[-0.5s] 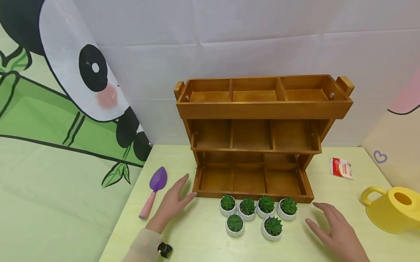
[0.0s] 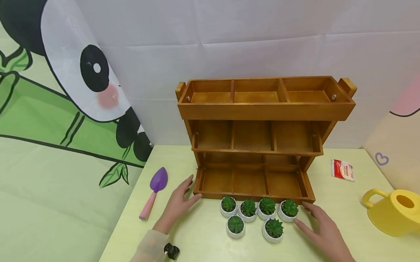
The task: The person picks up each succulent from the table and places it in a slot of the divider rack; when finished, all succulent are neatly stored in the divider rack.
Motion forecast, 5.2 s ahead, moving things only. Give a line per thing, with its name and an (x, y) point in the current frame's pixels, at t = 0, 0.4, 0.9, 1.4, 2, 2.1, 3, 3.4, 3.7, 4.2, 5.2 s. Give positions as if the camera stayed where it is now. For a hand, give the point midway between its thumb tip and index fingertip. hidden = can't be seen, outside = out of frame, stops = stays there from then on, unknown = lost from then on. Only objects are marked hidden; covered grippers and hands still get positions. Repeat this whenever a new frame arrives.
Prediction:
succulent in white pot: (289, 210) (289, 210) (288, 210) (289, 210) (289, 209) (289, 209) (291, 195) (290, 185) (287, 180) (284, 178) (280, 179)
right hand: (291, 210) (287, 208) (282, 208) (282, 209) (282, 208) (282, 208) (286, 194) (285, 185) (282, 180) (280, 179) (273, 180)

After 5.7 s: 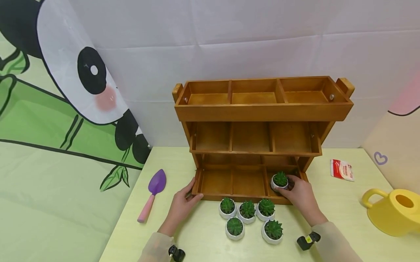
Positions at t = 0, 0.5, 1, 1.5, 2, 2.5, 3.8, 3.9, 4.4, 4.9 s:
right hand: (274, 183) (275, 181) (283, 183) (284, 193) (283, 205) (278, 215) (264, 227) stops

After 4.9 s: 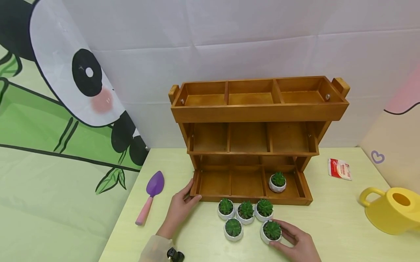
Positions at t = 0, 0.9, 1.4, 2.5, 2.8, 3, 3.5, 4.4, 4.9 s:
succulent in white pot: (271, 231) (275, 225) (276, 214) (262, 184) (257, 181) (254, 179) (249, 178) (243, 179) (242, 179)
right hand: (263, 229) (268, 222) (271, 212) (259, 183) (253, 180) (250, 178) (244, 178) (236, 179) (236, 179)

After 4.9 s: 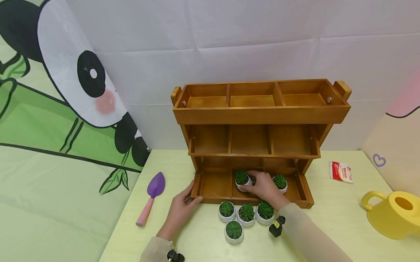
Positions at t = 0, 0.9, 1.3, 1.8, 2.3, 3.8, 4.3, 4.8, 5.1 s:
right hand: (237, 181) (240, 183) (244, 180) (251, 185) (261, 197) (261, 213) stops

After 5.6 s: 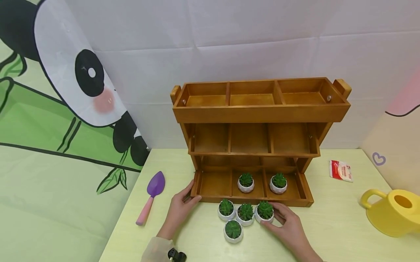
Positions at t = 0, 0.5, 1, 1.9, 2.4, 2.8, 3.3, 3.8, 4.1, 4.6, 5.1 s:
succulent in white pot: (264, 212) (265, 213) (267, 208) (243, 184) (230, 177) (222, 174) (214, 177) (211, 180) (211, 181) (210, 182) (214, 184)
right hand: (258, 211) (259, 212) (261, 207) (238, 184) (224, 177) (216, 175) (208, 178) (205, 180) (205, 181) (204, 183) (207, 185)

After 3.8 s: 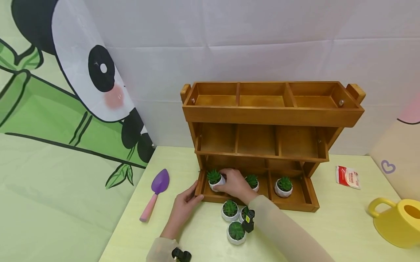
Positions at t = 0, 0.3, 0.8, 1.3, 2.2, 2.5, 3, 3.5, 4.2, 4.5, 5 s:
right hand: (210, 180) (210, 181) (209, 183) (212, 185) (214, 183) (215, 183) (219, 186) (226, 189) (243, 194) (246, 198) (253, 206)

